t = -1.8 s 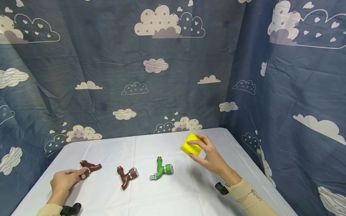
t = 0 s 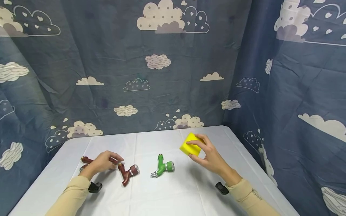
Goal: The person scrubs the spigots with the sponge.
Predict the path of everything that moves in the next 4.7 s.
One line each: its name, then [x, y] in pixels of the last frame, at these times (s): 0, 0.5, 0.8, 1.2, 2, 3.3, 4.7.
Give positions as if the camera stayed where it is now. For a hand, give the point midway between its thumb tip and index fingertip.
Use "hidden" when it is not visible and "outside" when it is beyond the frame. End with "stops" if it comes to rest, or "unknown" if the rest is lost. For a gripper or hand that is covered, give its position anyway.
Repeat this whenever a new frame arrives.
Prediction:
yellow sponge: [191, 145] [190, 146] [189, 146] [188, 145] [185, 144] [170, 133] [150, 141]
brown spigot: [128, 174] [128, 174] [129, 174] [132, 173] [133, 172] [144, 141] [145, 131]
left hand: [125, 164] [126, 165] [126, 167] [126, 171] [129, 168] [140, 146] [148, 145]
right hand: [193, 149] [192, 149] [191, 149] [190, 149] [187, 148] [173, 136] [153, 144]

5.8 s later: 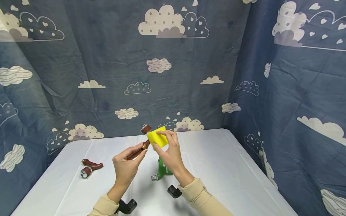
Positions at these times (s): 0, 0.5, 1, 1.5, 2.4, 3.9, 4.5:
yellow sponge: [158, 138] [149, 141] [160, 136] [164, 133] [150, 133] [145, 141] [144, 142]
brown spigot: [147, 137] [145, 131] [146, 134] [147, 133] [147, 122] [143, 123] [143, 124]
right hand: [160, 139] [153, 144] [163, 138] [168, 130] [155, 136] [150, 148] [149, 148]

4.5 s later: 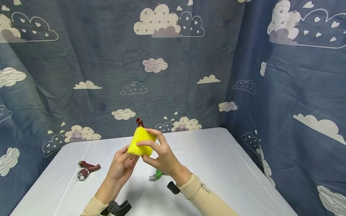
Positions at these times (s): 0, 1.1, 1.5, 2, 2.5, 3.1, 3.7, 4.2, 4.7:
yellow sponge: [141, 142] [155, 132] [158, 134] [159, 138] [157, 143] [143, 151] [142, 149] [146, 142] [147, 141]
brown spigot: [140, 124] [144, 143] [141, 138] [140, 135] [139, 137] [134, 141] [135, 141] [141, 134] [145, 159]
left hand: [142, 146] [146, 154] [140, 147] [133, 141] [130, 137] [137, 140] [138, 138] [146, 141] [148, 144]
right hand: [146, 149] [160, 135] [162, 137] [163, 143] [161, 149] [148, 158] [146, 155] [150, 149] [151, 148]

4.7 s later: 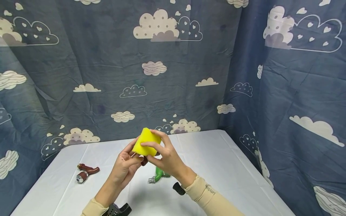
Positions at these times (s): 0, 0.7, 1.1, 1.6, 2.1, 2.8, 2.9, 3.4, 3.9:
yellow sponge: [146, 143] [147, 139] [147, 140] [147, 141] [148, 147] [152, 140] stops
brown spigot: [144, 160] [146, 159] [145, 161] [139, 157] [131, 156] [137, 154] [138, 154] [136, 148] [138, 147]
left hand: [147, 146] [150, 150] [153, 149] [150, 154] [144, 154] [143, 153] [142, 153] [141, 147] [145, 146]
right hand: [151, 149] [152, 145] [152, 145] [151, 147] [152, 150] [156, 143] [157, 141] [154, 143] [154, 144]

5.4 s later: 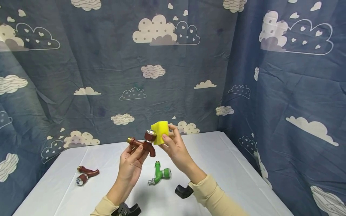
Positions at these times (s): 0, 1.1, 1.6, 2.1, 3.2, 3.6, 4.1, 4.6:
yellow sponge: [160, 133] [167, 154] [187, 156] [197, 156] [211, 156] stops
brown spigot: [146, 143] [141, 150] [131, 155] [130, 161] stops
left hand: [147, 142] [142, 146] [133, 151] [132, 157] [130, 158] stops
right hand: [168, 131] [171, 159] [190, 159] [199, 159] [213, 159] stops

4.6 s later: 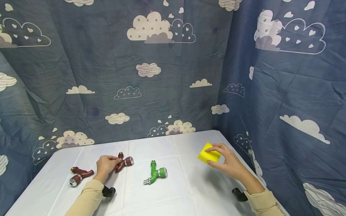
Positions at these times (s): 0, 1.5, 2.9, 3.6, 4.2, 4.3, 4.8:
yellow sponge: [209, 154] [196, 150] [180, 150] [163, 149] stops
green spigot: [155, 173] [155, 173] [155, 169] [160, 160] [160, 156] [160, 157] [158, 151]
left hand: [125, 159] [156, 176] [156, 172] [161, 164] [160, 157] [160, 156] [156, 150]
right hand: [211, 156] [198, 153] [182, 152] [166, 152] stops

